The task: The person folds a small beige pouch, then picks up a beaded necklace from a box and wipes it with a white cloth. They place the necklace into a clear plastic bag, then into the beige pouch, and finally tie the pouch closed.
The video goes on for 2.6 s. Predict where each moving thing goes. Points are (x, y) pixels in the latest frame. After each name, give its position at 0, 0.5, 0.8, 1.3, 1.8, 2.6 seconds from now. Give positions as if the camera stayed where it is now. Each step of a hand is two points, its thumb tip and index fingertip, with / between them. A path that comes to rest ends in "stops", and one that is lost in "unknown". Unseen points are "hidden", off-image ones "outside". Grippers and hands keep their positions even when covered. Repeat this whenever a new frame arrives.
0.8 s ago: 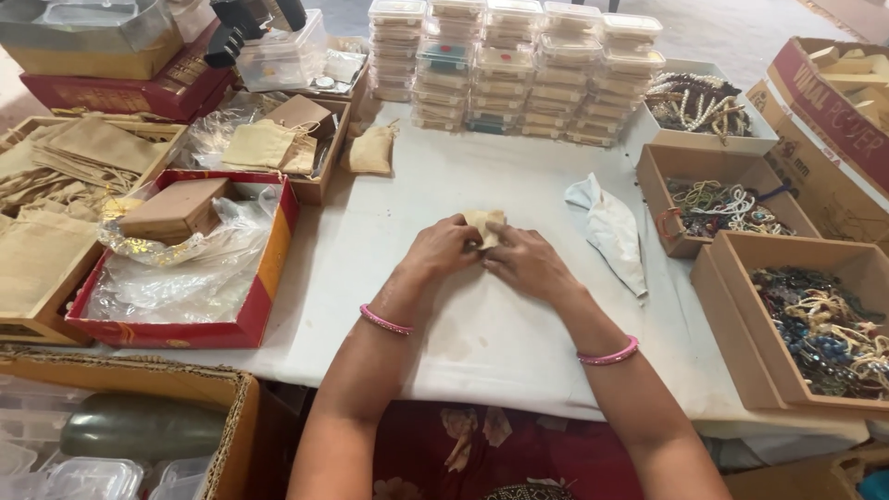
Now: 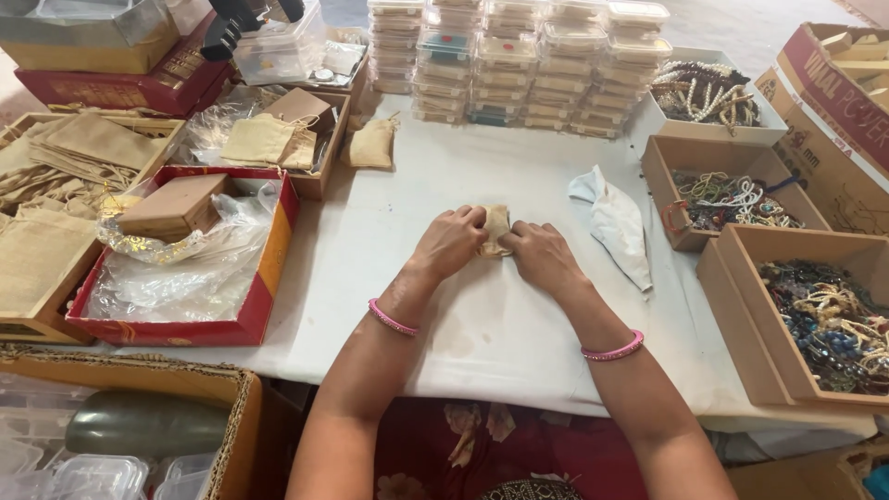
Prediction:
small beige drawstring pouch: (493, 231) (487, 222) (487, 224) (489, 228) (487, 251) (500, 242)
left hand: (479, 241)/(479, 243) (478, 245)/(477, 250) (478, 255)/(475, 251) (477, 253)/(484, 235) (482, 237)/(488, 238) (491, 232)/(495, 225)
right hand: (515, 251)/(500, 246) (509, 248)/(501, 247) (513, 261)/(495, 231) (510, 249)/(495, 223) (505, 260)/(491, 232) (510, 241)/(506, 220)

